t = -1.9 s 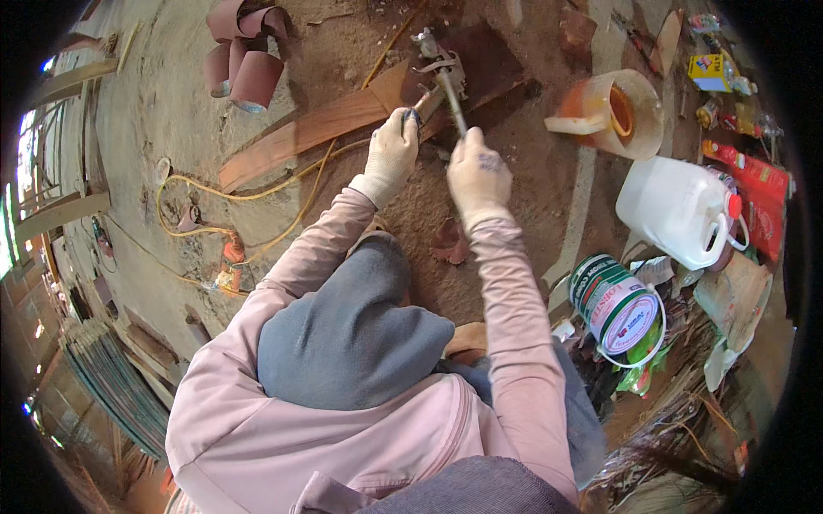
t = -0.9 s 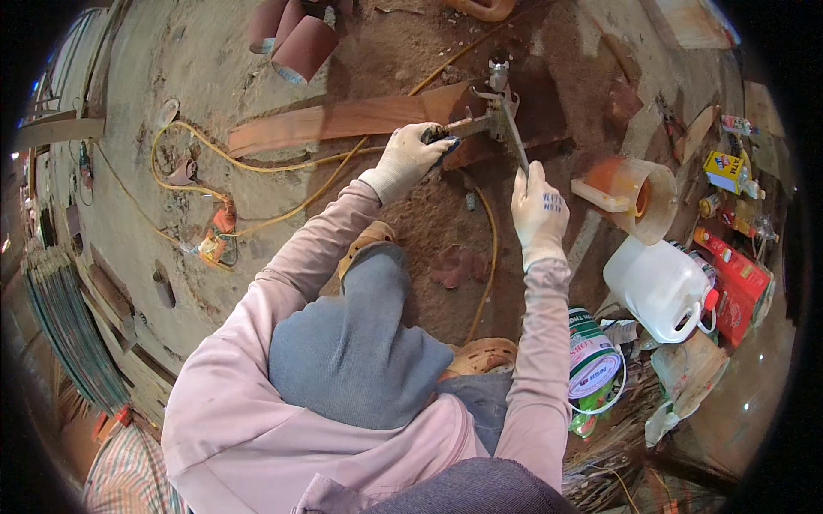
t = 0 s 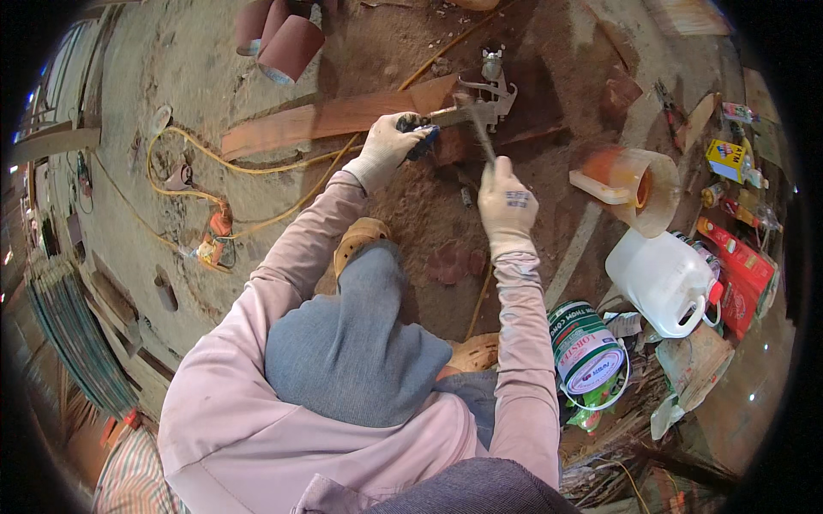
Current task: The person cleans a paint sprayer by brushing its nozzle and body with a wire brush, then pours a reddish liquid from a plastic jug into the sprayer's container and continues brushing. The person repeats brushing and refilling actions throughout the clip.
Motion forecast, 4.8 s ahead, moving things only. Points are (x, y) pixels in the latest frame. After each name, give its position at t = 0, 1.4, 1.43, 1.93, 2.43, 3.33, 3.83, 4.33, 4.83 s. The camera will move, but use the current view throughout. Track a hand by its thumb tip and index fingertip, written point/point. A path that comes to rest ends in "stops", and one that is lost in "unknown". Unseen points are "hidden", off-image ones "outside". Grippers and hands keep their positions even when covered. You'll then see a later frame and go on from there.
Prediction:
metal paint spray gun: (485, 105) (481, 103) (480, 100) (469, 103) (476, 107) (471, 91) (431, 86) (433, 92) (431, 96)
wire brush with red handle: (486, 141) (467, 146) (476, 144) (514, 102) (501, 112) (609, 256) (489, 235) stops
orange stained plastic cup: (640, 189) (640, 189) (640, 189) (640, 189) (640, 189) (640, 189) (640, 189) (629, 170) (639, 181)
left hand: (427, 133)/(428, 132) (436, 134)/(428, 148) (437, 135)/(428, 149) (425, 98)/(409, 92) (433, 104)/(422, 97) (425, 109)/(424, 102) (389, 108)/(390, 112) (392, 112)/(391, 117) (394, 118)/(390, 121)
right hand: (496, 163)/(505, 171) (477, 169)/(484, 176) (480, 170)/(487, 178) (518, 125)/(527, 136) (500, 136)/(506, 147) (620, 296)/(628, 287) (612, 204)/(618, 206) (622, 182)/(631, 183) (643, 191)/(649, 195)

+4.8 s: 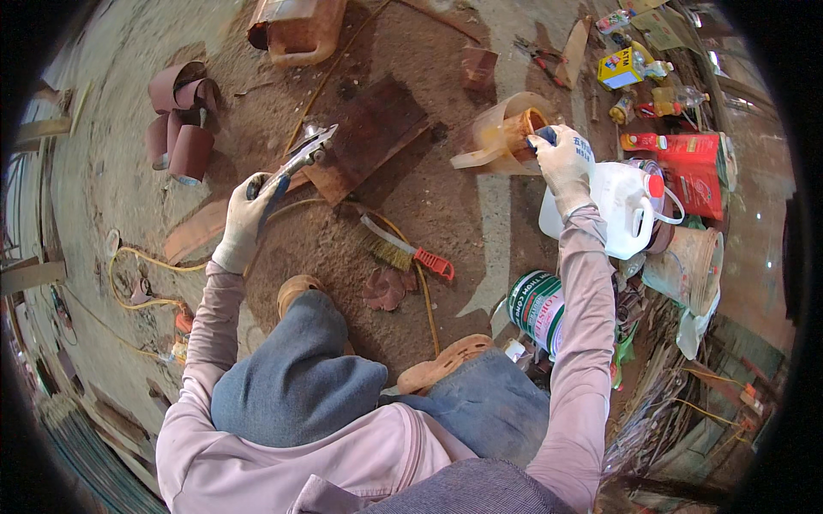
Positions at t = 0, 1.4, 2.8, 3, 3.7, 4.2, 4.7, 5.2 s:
metal paint spray gun: (305, 150) (312, 155) (316, 154) (316, 155) (319, 156) (319, 158) stops
orange stained plastic cup: (525, 132) (563, 131) (559, 131) (559, 129) (559, 134) (568, 140) (554, 138) (568, 140)
right hand: (531, 139)/(540, 140) (599, 159)/(591, 145) (588, 161)/(583, 149) (590, 160)/(585, 148) (596, 170)/(587, 150) (605, 178)/(599, 156) (582, 164)/(583, 158) (596, 170)/(598, 164)

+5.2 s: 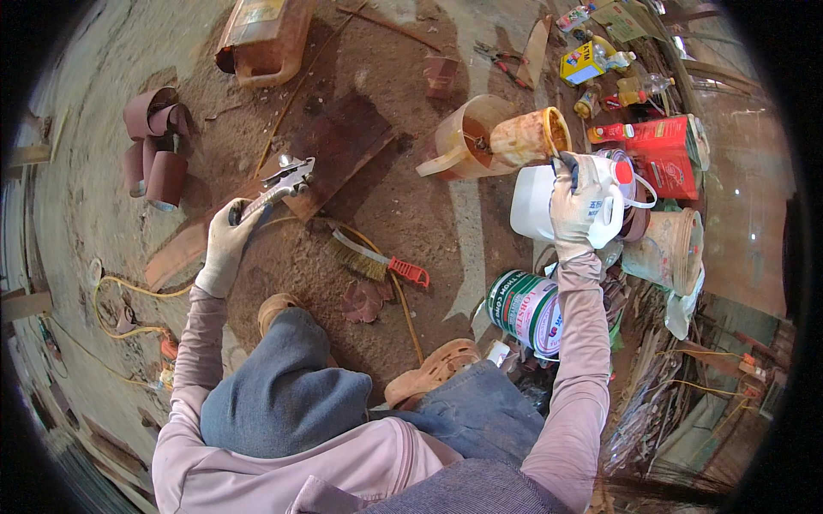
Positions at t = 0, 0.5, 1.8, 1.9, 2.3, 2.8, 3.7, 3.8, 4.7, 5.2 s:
orange stained plastic cup: (530, 137) (532, 140) (532, 135) (535, 135) (538, 131) (558, 119) (546, 111) (543, 111) (535, 109) (546, 109)
right hand: (560, 163)/(561, 157) (558, 166)/(562, 164) (546, 181)/(543, 155) (552, 181)/(547, 154) (565, 173)/(555, 146) (585, 158)/(578, 139) (564, 152)/(558, 138) (561, 153)/(555, 139) (552, 153)/(546, 142) (567, 148)/(561, 134)

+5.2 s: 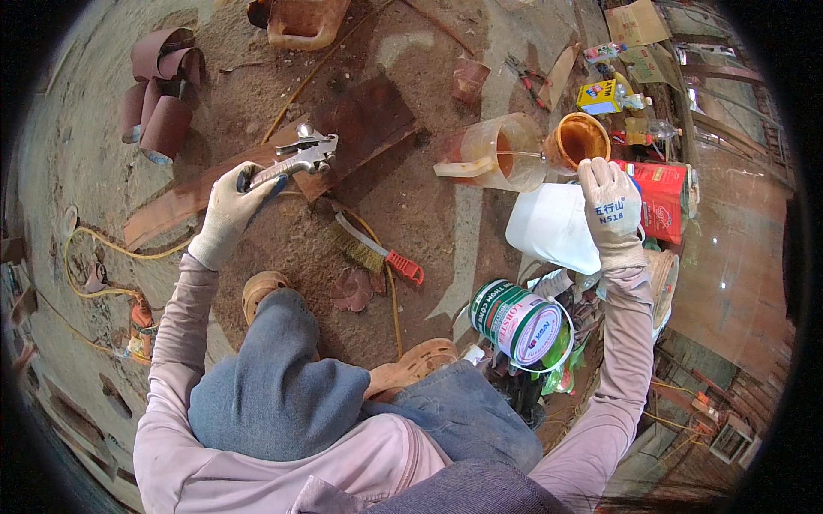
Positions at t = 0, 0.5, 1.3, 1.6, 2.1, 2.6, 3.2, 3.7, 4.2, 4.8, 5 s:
metal paint spray gun: (306, 154) (308, 155) (321, 140) (332, 136) (318, 97) (514, 107) (519, 143) (521, 155) (515, 145) (520, 141) (521, 141)
orange stained plastic cup: (577, 143) (577, 142) (571, 140) (571, 142) (571, 140) (590, 144) (612, 159) (617, 160) (615, 155) stops
left hand: (274, 181)/(265, 180) (275, 181)/(264, 178) (283, 185)/(274, 163) (290, 181)/(278, 157) (285, 142)/(301, 171) (488, 119)/(453, 124) (531, 135)/(506, 114) (522, 126)/(509, 112) (516, 113)/(500, 102) (511, 102)/(494, 106) (512, 99)/(497, 107)
right hand: (587, 183)/(585, 169) (587, 182)/(586, 169) (581, 181)/(580, 167) (583, 183)/(580, 168) (579, 182)/(578, 170) (590, 179)/(591, 170) (604, 195)/(605, 179) (607, 194)/(609, 178) (598, 192)/(604, 180) (601, 191)/(604, 171) (602, 187)/(604, 169)

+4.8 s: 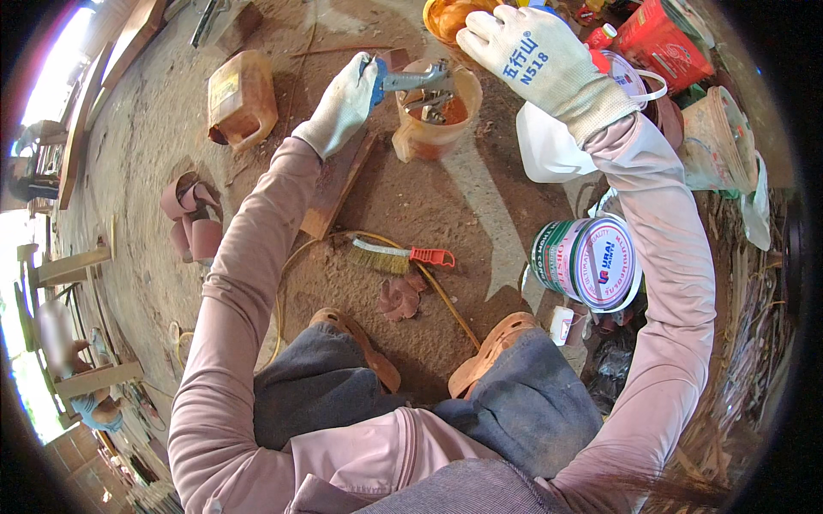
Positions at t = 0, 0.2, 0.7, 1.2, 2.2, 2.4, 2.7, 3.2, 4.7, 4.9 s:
metal paint spray gun: (423, 85) (422, 83) (418, 85) (423, 87) (407, 74) (405, 72) (406, 73) (406, 72) (414, 95) (414, 93)
orange stained plastic cup: (459, 18) (458, 14) (449, 23) (445, 34) (451, 31) (451, 34) (452, 35) (452, 38) (457, 30) (448, 28)
left hand: (379, 66)/(377, 78) (374, 63)/(377, 78) (380, 61)/(386, 75) (398, 78)/(395, 73) (358, 73)/(370, 78) (355, 71)/(367, 73) (354, 70)/(368, 75) (351, 66)/(365, 73) (344, 85)/(362, 84) (346, 81)/(364, 82)
right hand: (491, 57)/(473, 38) (489, 53)/(471, 36) (482, 56)/(460, 41) (479, 68)/(459, 53) stops

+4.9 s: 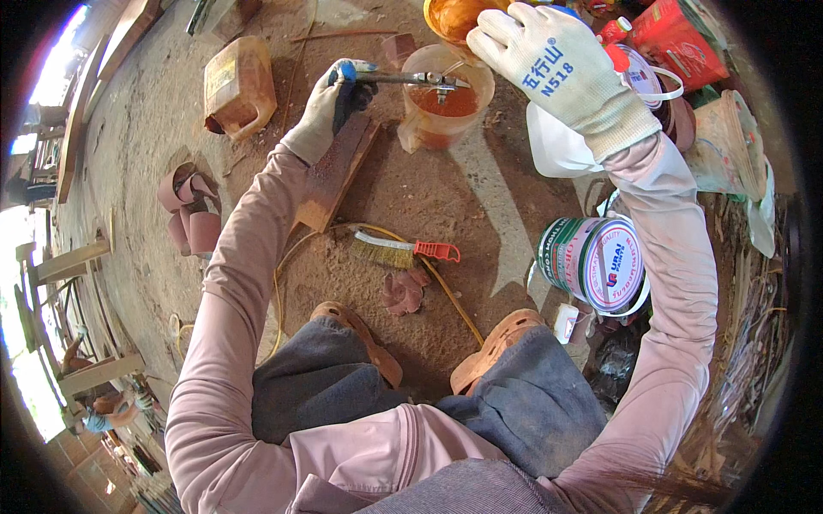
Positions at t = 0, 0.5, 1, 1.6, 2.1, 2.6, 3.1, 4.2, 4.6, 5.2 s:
metal paint spray gun: (420, 81) (423, 84) (419, 87) (422, 82) (412, 86) (409, 86) (404, 65) (401, 51) (405, 51) (416, 59)
orange stained plastic cup: (462, 14) (482, 33) (448, 22) (480, 28) (477, 14) (477, 19) (488, 15) (493, 3) (496, 8) (479, 3)
left hand: (348, 68)/(367, 68) (353, 69)/(372, 69) (357, 63)/(368, 63) (365, 61)/(369, 57) (335, 59)/(350, 59) (332, 59)/(349, 59) (341, 75)/(356, 72) (358, 94)/(360, 91) (358, 98)/(368, 89) (340, 86)/(360, 92)
right hand: (503, 58)/(494, 47) (521, 83)/(500, 62) (488, 72)/(472, 55) (505, 72)/(490, 57) (512, 57)/(495, 41) (513, 74)/(494, 53) (527, 66)/(506, 45) (523, 50)/(506, 34) (530, 57)/(511, 38) (511, 49)/(495, 34)

